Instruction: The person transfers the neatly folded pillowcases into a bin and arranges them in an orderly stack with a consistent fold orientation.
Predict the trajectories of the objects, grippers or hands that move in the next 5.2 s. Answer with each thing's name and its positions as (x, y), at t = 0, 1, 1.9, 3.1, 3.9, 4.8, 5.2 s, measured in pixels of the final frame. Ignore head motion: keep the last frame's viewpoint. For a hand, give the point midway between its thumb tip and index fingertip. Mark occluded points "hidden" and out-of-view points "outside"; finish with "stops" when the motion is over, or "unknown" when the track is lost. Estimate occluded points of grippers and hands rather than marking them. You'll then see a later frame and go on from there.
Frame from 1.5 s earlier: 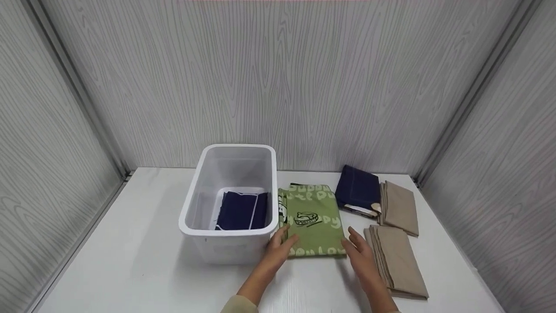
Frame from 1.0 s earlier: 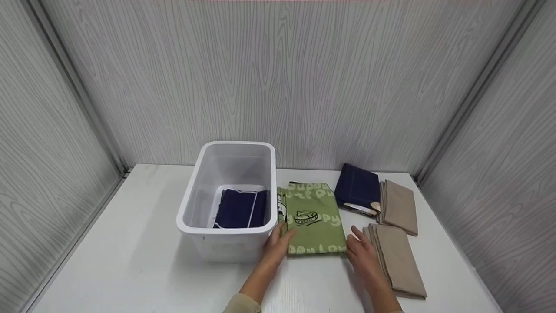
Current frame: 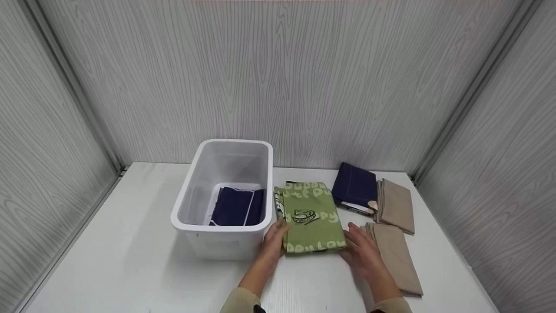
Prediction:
green printed folded pillowcase: (310, 217) (312, 223) (313, 230) (308, 231) (309, 234) (319, 229) (322, 227)
left hand: (282, 218) (283, 216) (283, 214) (284, 212) (286, 226) (291, 220) (294, 217)
right hand: (346, 223) (346, 227) (347, 227) (334, 214) (330, 227) (339, 224) (344, 220)

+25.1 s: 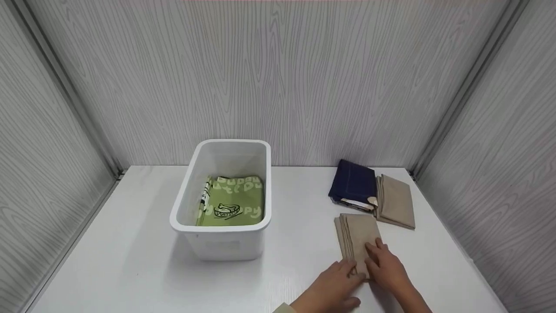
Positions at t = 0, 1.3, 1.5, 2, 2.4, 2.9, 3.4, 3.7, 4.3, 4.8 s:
beige folded pillowcase: (360, 245) (329, 237) (325, 237) (317, 235) stops
left hand: (359, 284) (327, 274) (322, 273) (312, 270) (308, 269) (311, 256) (299, 231) (298, 229) (293, 226) (289, 223)
right hand: (363, 246) (331, 238) (328, 237) (319, 236) (315, 236) (322, 228) (340, 223) stops

